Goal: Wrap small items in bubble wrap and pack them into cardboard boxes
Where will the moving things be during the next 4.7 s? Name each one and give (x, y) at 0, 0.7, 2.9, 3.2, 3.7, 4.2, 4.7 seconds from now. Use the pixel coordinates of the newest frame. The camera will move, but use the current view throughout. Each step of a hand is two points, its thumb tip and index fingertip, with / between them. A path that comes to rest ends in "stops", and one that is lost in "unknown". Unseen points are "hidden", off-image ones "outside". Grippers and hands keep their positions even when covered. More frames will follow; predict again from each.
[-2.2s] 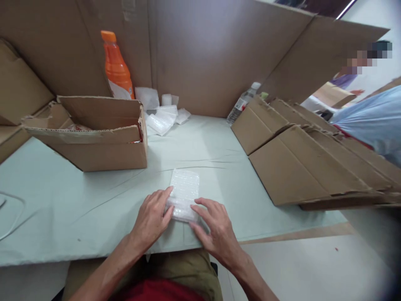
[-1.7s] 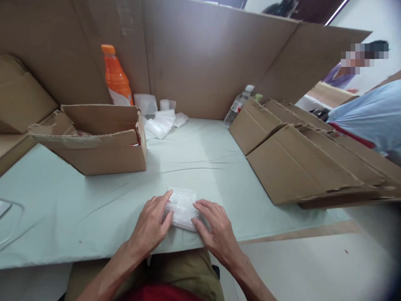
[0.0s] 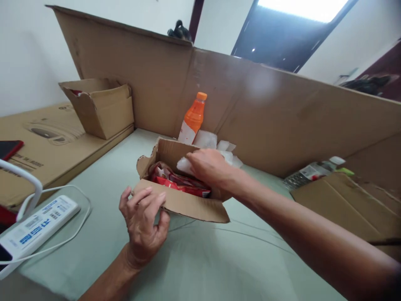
cardboard box with red and brown packets: (182, 188) (180, 180) (93, 137) stops
left hand: (159, 208)/(167, 195) (157, 190)/(143, 170) (86, 178)/(49, 160) (157, 204)/(152, 185) (212, 239)/(208, 219) outside (212, 286)/(206, 242)
right hand: (194, 167)/(191, 168) (205, 210)/(205, 195) (172, 207)/(167, 199) (158, 227)/(158, 212) outside outside outside

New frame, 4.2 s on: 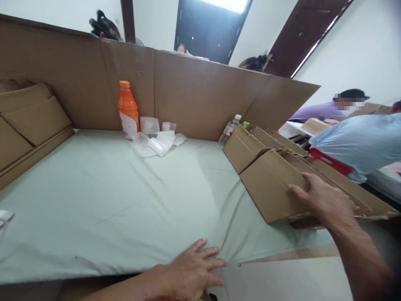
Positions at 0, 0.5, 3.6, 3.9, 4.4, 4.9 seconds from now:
cardboard box with white carton: (276, 186) (221, 200) hidden (171, 171) (160, 166) (159, 162)
small bubble wrap sheet: hidden hidden (161, 137) (172, 128) (202, 188) (193, 207)
left hand: outside/(229, 288) (142, 211)/(142, 191) unknown
right hand: (285, 178)/(296, 177) (242, 205)/(238, 202) (166, 126)/(165, 127) (186, 116)/(187, 118) (212, 190)/(219, 183) (208, 234)/(199, 229)

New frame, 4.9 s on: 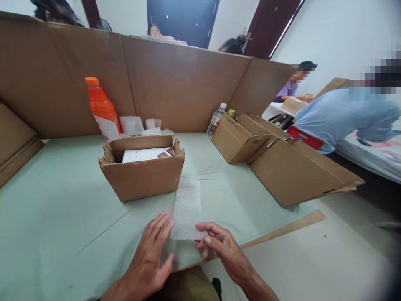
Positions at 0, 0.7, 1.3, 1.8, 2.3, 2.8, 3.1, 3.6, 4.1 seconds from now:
small bubble wrap sheet: (187, 209) (189, 212) (185, 223) (185, 227) (184, 229) (182, 225) (161, 147) (120, 151) hidden
left hand: (163, 247)/(173, 221) (177, 225)/(178, 206) (173, 233)/(177, 214) (173, 230)/(178, 211) (174, 233)/(174, 206) (145, 225)/(145, 206) (118, 184)/(100, 167) (126, 186)/(109, 168) (124, 185)/(108, 169)
right hand: (204, 235)/(196, 229) (201, 237)/(192, 230) (199, 243)/(192, 235) (195, 229)/(191, 220) (192, 234)/(191, 226) (193, 220)/(194, 220) (167, 142)/(171, 141) (123, 143)/(121, 146) (111, 153)/(115, 154)

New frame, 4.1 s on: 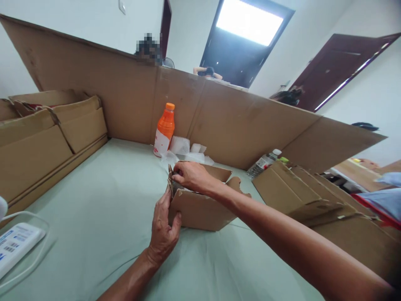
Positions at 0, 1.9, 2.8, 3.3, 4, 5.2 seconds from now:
cardboard box with white carton: (202, 201) (123, 163) (107, 136) stops
cardboard box with red snack packs: (288, 191) (288, 191) (288, 191) (288, 191) (286, 195) (183, 204)
left hand: (177, 211)/(172, 192) (127, 201)/(110, 187) (110, 170)/(105, 164) (124, 177)/(122, 166) outside (180, 224)/(167, 209)

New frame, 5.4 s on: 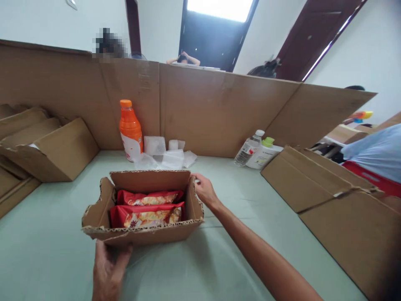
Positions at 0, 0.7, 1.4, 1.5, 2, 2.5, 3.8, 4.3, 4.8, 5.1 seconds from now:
cardboard box with red snack packs: (147, 211) (145, 213) (144, 214) (147, 215) (144, 219) hidden (130, 192) (133, 195) stops
small bubble wrap sheet: hidden (216, 202) (206, 253) (203, 261) outside stops
large bubble wrap sheet: hidden hidden hidden hidden hidden (155, 173) (203, 216) (232, 268) outside outside
right hand: (189, 180)/(185, 177) (228, 203)/(226, 206) (212, 260)/(207, 249) (207, 270)/(205, 266) (183, 244)/(180, 217) (141, 219)/(136, 204) (232, 236)/(224, 233) (269, 264)/(260, 258) outside (230, 272)/(225, 267)

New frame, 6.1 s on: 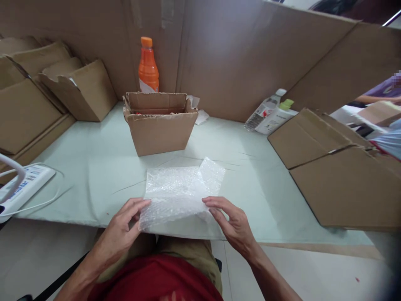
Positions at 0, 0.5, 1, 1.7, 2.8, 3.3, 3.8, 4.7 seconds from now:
large bubble wrap sheet: (175, 199) (176, 185) (178, 184) (179, 182) (182, 183) (180, 188) (177, 201) (172, 202)
left hand: (145, 219)/(152, 205) (147, 189)/(149, 191) (149, 185)/(147, 174) (144, 176)/(137, 163) (157, 178)/(156, 165) (150, 184)/(156, 181) (166, 173)/(177, 161) (158, 214)/(161, 209)
right hand: (210, 206)/(203, 206) (200, 181)/(199, 172) (212, 178)/(209, 171) (218, 152)/(215, 147) (205, 169)/(202, 163) (204, 181)/(199, 171) (204, 227)/(197, 205) (184, 207)/(181, 202)

